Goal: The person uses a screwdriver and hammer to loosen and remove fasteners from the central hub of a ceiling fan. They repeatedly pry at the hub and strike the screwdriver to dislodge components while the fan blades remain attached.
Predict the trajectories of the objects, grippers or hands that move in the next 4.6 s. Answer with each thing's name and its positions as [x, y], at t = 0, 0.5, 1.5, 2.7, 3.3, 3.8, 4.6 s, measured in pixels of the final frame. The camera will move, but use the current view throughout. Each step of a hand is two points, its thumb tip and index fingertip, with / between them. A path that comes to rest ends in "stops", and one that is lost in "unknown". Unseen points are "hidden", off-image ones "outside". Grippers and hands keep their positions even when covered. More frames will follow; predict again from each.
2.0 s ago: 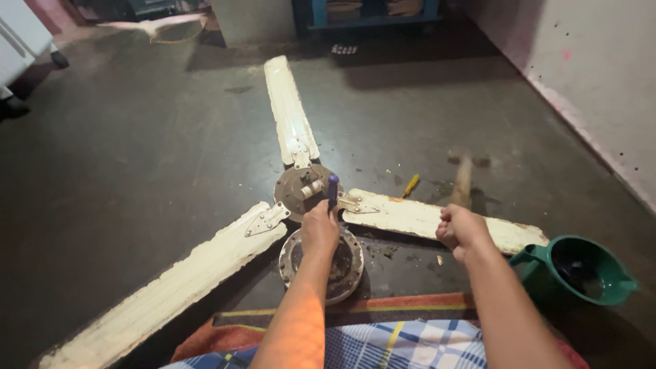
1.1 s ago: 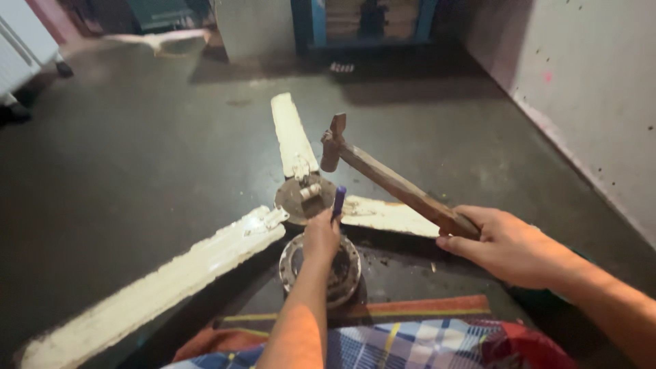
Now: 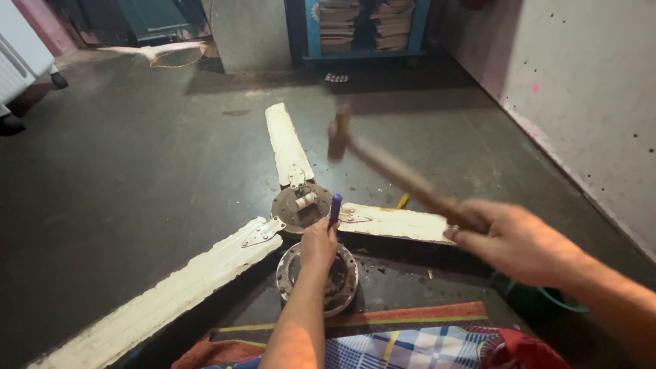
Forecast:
wooden-handled hammer: [400, 176] [388, 192] [398, 202] [431, 154] [451, 122] [406, 184] [425, 158]
purple-handled screwdriver: [333, 219] [333, 225] [339, 211] [341, 210] [343, 214] [347, 218] [337, 215]
right hand: [447, 237]/[453, 227] [439, 250]/[444, 243] [439, 257]/[455, 260] [481, 220]/[489, 214] [485, 200]/[492, 195] [447, 237]/[457, 233] [429, 203]/[437, 213]

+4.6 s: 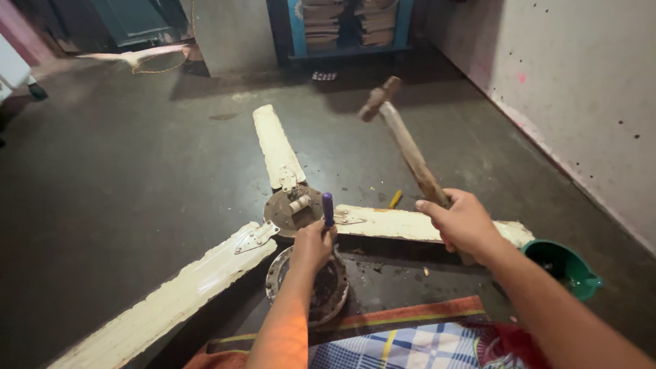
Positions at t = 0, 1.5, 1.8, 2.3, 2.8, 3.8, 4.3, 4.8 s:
wooden-handled hammer: [413, 159] [415, 235] stops
purple-handled screwdriver: [329, 220] [330, 230] [352, 239] [365, 248] [360, 256] [360, 257] [359, 257] [374, 260]
left hand: [330, 230]/[331, 226] [336, 241]/[335, 239] [350, 255]/[347, 251] [314, 259]/[301, 249] [324, 274]/[307, 256] [320, 247]/[322, 241] [319, 247]/[320, 247] [313, 246]/[314, 250]
right hand: [420, 204]/[429, 214] [355, 231]/[358, 216] [351, 228]/[357, 216] [365, 245]/[377, 233] [368, 258]/[385, 253] [372, 268]/[368, 266] [368, 266]/[370, 269] [380, 266]/[382, 263]

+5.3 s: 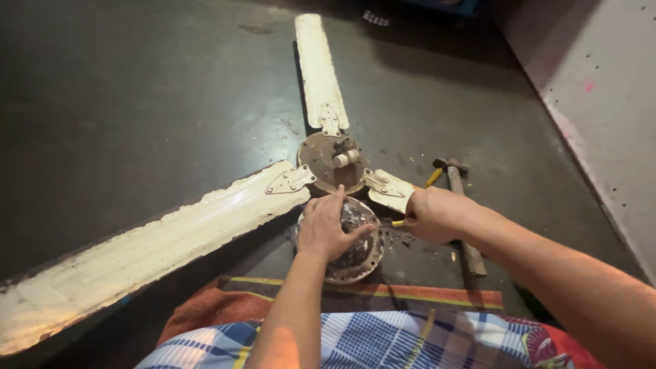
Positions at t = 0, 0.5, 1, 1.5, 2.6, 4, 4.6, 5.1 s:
purple-handled screwdriver: [401, 223] [397, 220] [397, 219] [398, 220] [399, 213] [401, 218] [399, 210] [397, 209]
left hand: [370, 229]/[338, 188] [356, 227]/[341, 189] [355, 227]/[342, 194] [358, 224]/[344, 193] [358, 233]/[343, 195] [366, 230]/[343, 195] stops
right hand: [409, 223]/[418, 224] [404, 219]/[414, 219] [404, 217]/[414, 217] [409, 221]/[416, 221] [421, 211]/[432, 206] [398, 226]/[432, 225] [398, 216]/[426, 210] [399, 215]/[424, 202]

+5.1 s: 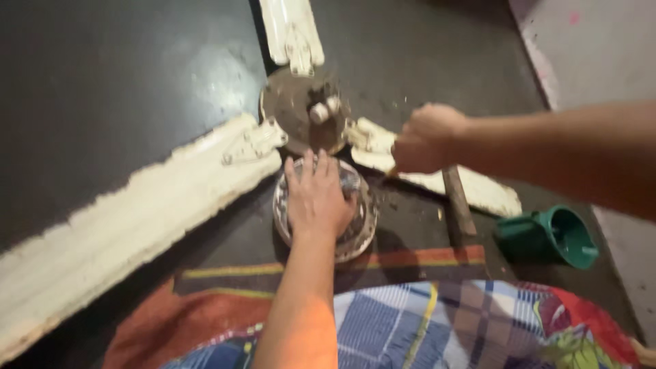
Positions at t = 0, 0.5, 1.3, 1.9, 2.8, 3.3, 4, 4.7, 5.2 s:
purple-handled screwdriver: [393, 172] [412, 178] [405, 169] [395, 166] [387, 169] [377, 178] [391, 169] [374, 178] [391, 172]
left hand: [352, 194]/[329, 154] [348, 199]/[329, 157] [343, 196]/[331, 157] [352, 193]/[334, 156] [351, 194]/[338, 157] stops
right hand: [395, 179]/[423, 163] [412, 185]/[444, 183] [418, 173]/[418, 169] [408, 171]/[420, 165] [413, 168]/[411, 163] [409, 164]/[412, 160] [397, 166]/[423, 176] [385, 178]/[405, 164] [405, 162]/[416, 181]

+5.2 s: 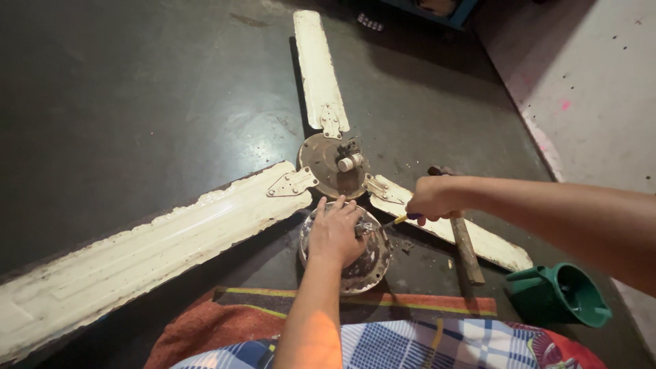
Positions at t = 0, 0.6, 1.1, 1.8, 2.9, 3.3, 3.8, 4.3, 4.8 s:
purple-handled screwdriver: [402, 218] [402, 220] [387, 227] [390, 228] [395, 218] [398, 225] [406, 222] [397, 219] [399, 224]
right hand: [413, 210]/[423, 227] [411, 227]/[432, 220] [402, 222]/[418, 227] [415, 220]/[418, 216] [400, 219]/[420, 207] [429, 225]/[431, 218] [413, 223]/[432, 221] [408, 223]/[420, 213] [420, 223]/[422, 214]

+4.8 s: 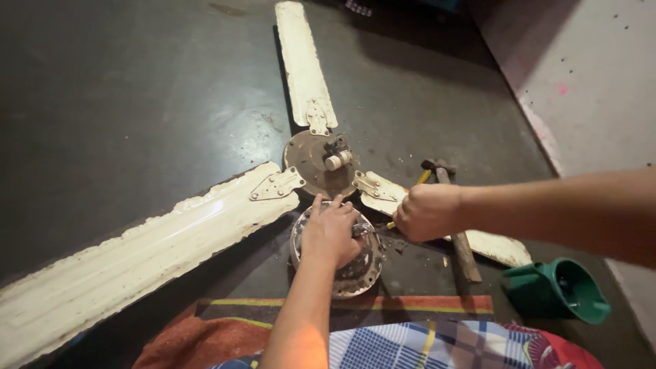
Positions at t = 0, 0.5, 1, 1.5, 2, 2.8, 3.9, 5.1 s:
right hand: [413, 222]/[416, 213] [403, 216]/[421, 231] [413, 220]/[416, 213] [408, 226]/[418, 225] [411, 223]/[417, 219] [412, 225]/[426, 231] [417, 227]/[422, 225] [403, 239]/[411, 232]

